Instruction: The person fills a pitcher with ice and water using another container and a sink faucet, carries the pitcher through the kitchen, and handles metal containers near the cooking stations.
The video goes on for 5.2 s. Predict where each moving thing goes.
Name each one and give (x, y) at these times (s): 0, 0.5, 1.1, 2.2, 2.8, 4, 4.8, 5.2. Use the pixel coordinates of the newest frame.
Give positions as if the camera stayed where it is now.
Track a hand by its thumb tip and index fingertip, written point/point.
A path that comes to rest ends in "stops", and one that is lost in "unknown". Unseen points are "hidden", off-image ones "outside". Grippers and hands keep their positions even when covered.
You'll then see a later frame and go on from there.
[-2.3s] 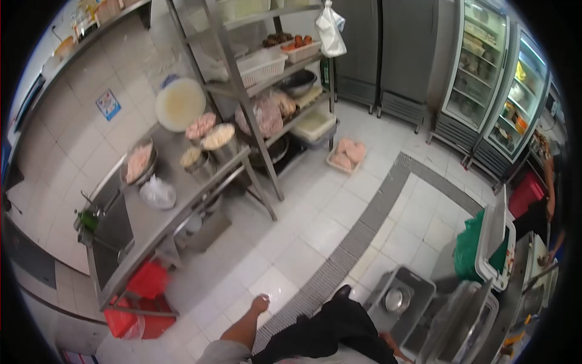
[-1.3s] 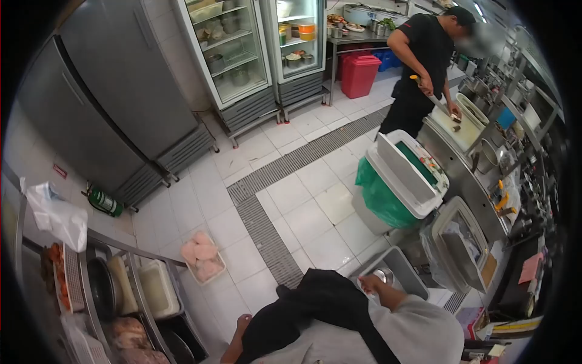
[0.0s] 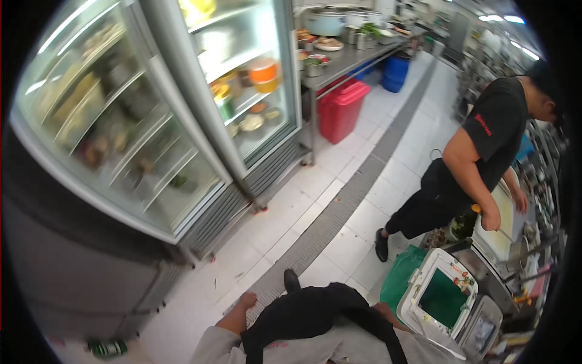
left hand: (256, 298)/(259, 295) (284, 207)/(285, 205) (324, 140)/(324, 141) (383, 99)/(383, 100) (413, 86)/(412, 86) (456, 86)/(456, 88) (489, 113)/(489, 116) (496, 122)/(496, 125)
right hand: (371, 312)/(372, 310) (370, 220)/(372, 223) (385, 179)/(386, 180) (428, 126)/(428, 128) (447, 114)/(448, 116) (486, 93)/(487, 94) (496, 98)/(496, 100) (505, 101)/(506, 103)

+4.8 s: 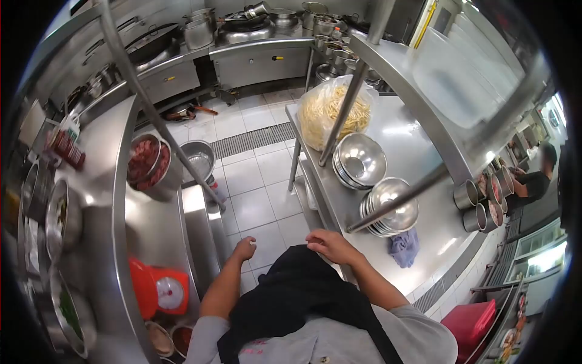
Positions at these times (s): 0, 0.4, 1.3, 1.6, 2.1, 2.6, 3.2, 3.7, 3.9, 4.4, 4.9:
small steel cylindrical container: hidden hidden hidden hidden (81, 189) (81, 189) (81, 189) (81, 189) (81, 189) (75, 202) (81, 195)
left hand: (254, 246)/(254, 241) (242, 210)/(243, 207) (222, 130)/(224, 130) (212, 129)/(212, 129) (201, 132)/(201, 136) (179, 138)/(178, 141) (159, 147)/(159, 151) (81, 154)/(70, 159) (79, 170)/(71, 177) (62, 184)/(59, 200) (73, 172)/(66, 184)
right hand: (311, 246)/(310, 240) (287, 188)/(285, 182) (248, 74)/(249, 76) (246, 61)/(247, 61) (218, 53)/(218, 54) (208, 85)/(209, 86) (182, 103)/(184, 103) (143, 109)/(145, 108) (140, 113)/(140, 113) (148, 121)/(149, 121) (144, 122)/(146, 123)

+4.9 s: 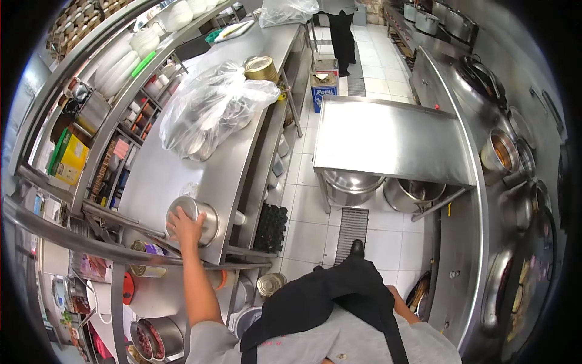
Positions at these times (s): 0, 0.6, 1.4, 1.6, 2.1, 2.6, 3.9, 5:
small steel cylindrical container: (192, 222) (191, 222) (191, 222) (191, 222) (191, 222) (191, 222) (238, 229) (268, 347)
left hand: (203, 216)/(177, 207) (245, 209)/(231, 192) (250, 203)/(235, 187) (251, 206)/(236, 190) (257, 214)/(243, 205) (179, 240)/(174, 249) (246, 286)/(231, 289) outside
right hand: (381, 290)/(379, 291) (396, 245)/(397, 245) (407, 274)/(406, 270) (408, 264)/(408, 263) (403, 260)/(403, 260) (307, 193)/(309, 198) (244, 207)/(237, 215) outside

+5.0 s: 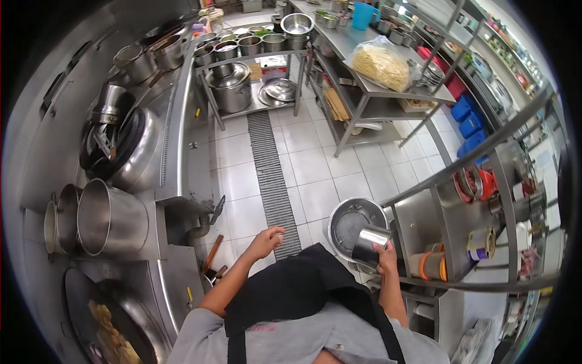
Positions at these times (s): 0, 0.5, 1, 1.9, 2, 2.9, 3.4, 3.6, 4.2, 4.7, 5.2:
small steel cylindrical container: (371, 247) (376, 199) (369, 173) (357, 152) (360, 155) (349, 185) (341, 215) (329, 236) (314, 261) (270, 298) (286, 336)
left hand: (282, 236)/(285, 233) (286, 191)/(288, 187) (284, 161)/(284, 161) (276, 120)/(278, 121) (282, 119)/(284, 121) (318, 126)/(321, 129) (299, 137)/(303, 140) (296, 144)/(300, 148) (310, 157)/(312, 161) (322, 175)/(321, 178) (351, 269)/(351, 271)
right hand: (375, 244)/(378, 237) (374, 197)/(375, 192) (365, 169)/(367, 168) (348, 145)/(351, 146) (352, 147)/(354, 148) (340, 180)/(342, 183) (331, 205)/(332, 209) (322, 222)/(323, 227) (310, 248)/(308, 252) (274, 286)/(270, 288) (289, 334)/(288, 335)

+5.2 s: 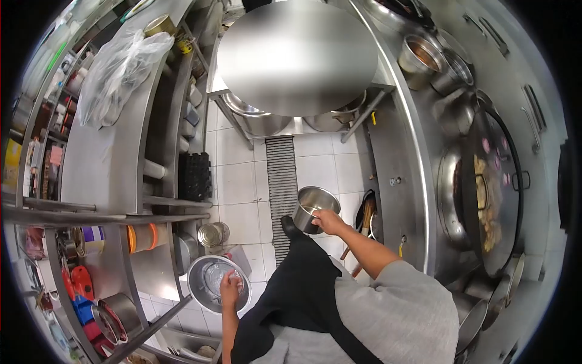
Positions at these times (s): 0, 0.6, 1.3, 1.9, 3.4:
small steel cylindrical container: (316, 209) (250, 291) outside (143, 355) (74, 315)
left hand: (236, 280)/(235, 274) (275, 353)/(273, 350) outside (177, 355)/(175, 351) (105, 317)/(106, 314)
right hand: (314, 222)/(315, 218) (243, 281)/(256, 278) outside/(203, 363) (151, 358)/(151, 355) (75, 316)/(75, 314)

